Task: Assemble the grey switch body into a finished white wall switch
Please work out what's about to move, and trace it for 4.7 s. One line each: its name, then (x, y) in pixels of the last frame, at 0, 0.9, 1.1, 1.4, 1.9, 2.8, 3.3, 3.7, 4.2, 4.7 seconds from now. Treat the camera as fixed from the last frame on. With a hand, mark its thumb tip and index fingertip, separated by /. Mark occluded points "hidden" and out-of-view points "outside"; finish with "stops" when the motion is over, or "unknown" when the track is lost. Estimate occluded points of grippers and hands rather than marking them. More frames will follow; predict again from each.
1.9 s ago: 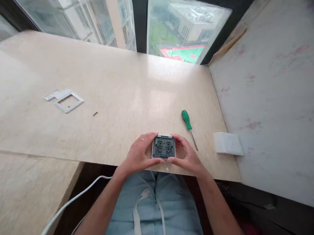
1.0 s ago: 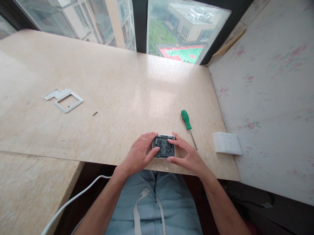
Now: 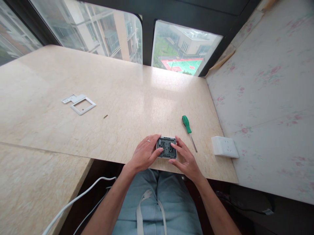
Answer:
left hand: (162, 148)/(162, 136) (165, 160)/(162, 136) (164, 161)/(162, 136) (164, 160)/(162, 136) (165, 161)/(162, 135) (167, 160)/(162, 138) (167, 161)/(161, 137) (164, 152)/(161, 137) (161, 147)/(162, 136) (161, 148)/(164, 138)
right hand: (169, 161)/(171, 144) (169, 161)/(177, 138) (170, 161)/(177, 140) (171, 160)/(175, 140) (171, 160)/(174, 141) (171, 159)/(175, 140) (171, 158)/(174, 139) (172, 158)/(174, 139) (175, 151)/(173, 139) (175, 151)/(173, 139)

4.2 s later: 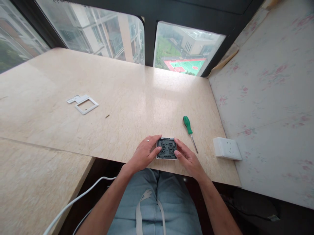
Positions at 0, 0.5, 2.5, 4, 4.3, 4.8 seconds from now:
small metal screw: (107, 116) (107, 116) hidden (186, 137) (186, 135) (179, 135)
right hand: (175, 152)/(174, 139) (175, 151)/(174, 139) (115, 121)/(115, 124) (185, 137)/(185, 134) (187, 138)/(186, 136) (180, 137)/(177, 133)

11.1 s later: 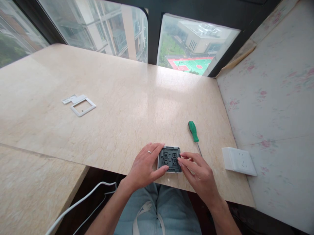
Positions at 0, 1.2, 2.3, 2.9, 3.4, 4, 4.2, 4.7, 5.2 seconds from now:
right hand: (183, 162)/(178, 161) (196, 144)/(193, 140) (174, 173)/(175, 151) (173, 171)/(176, 147) (172, 169)/(177, 146) (173, 170)/(177, 147) (173, 170)/(177, 147) (173, 170)/(176, 148) (175, 171)/(176, 157)

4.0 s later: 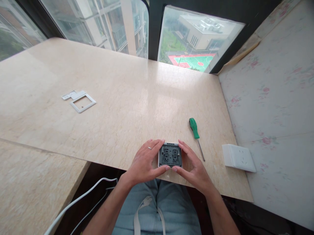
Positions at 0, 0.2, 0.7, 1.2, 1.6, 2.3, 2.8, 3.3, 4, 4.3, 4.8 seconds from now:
green-handled screwdriver: (196, 135) (196, 135) (196, 135) (196, 135) (196, 135) (196, 135) (196, 135) (196, 135) (196, 134) (199, 134) (226, 147)
right hand: (173, 165)/(177, 144) (173, 166)/(177, 143) (173, 165)/(177, 144) (175, 167)/(176, 154) (175, 167)/(177, 155) (178, 167)/(180, 154) (179, 166)/(178, 156) (183, 165)/(183, 156) (189, 129)/(193, 123) (195, 127)/(195, 125) (223, 152)/(235, 140)

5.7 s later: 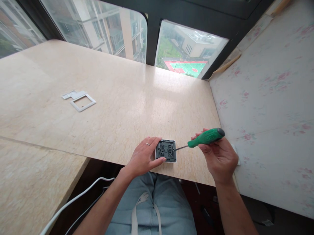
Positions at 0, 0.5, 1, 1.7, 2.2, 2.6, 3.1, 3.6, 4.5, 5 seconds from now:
green-handled screwdriver: (200, 140) (198, 140) (192, 141) (193, 146) (195, 146) (196, 145) (199, 147) (195, 146) (195, 147) (198, 146)
right hand: (198, 143)/(203, 133) (190, 142)/(212, 121) (187, 147)/(203, 122) (186, 151)/(198, 135) (188, 151)/(203, 134) (205, 155)/(206, 131) (196, 149)/(204, 138) (203, 154)/(198, 131) (201, 149)/(197, 137) (189, 146)/(200, 138)

